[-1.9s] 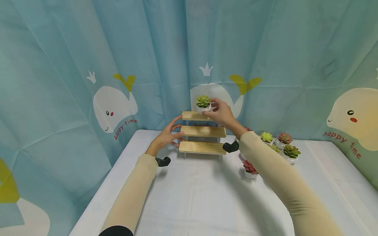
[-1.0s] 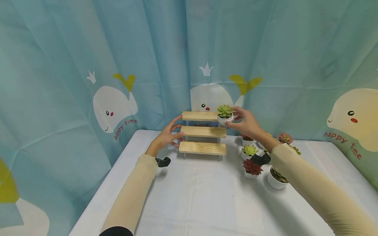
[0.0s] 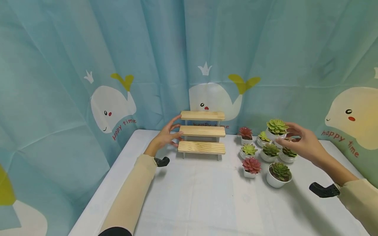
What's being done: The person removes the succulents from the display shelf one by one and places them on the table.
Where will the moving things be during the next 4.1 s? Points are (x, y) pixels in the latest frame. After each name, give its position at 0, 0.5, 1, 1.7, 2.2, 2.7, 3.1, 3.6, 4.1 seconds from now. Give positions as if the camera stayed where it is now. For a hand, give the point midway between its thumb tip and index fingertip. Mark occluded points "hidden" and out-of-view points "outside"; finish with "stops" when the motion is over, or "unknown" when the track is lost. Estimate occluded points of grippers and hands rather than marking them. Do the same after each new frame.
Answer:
green succulent in round white pot: (276, 130) (293, 145) (304, 158) (303, 173) stops
right hand: (280, 132) (297, 147) (305, 161) (308, 175) (307, 177) (305, 175) (305, 175) (305, 174) (311, 163)

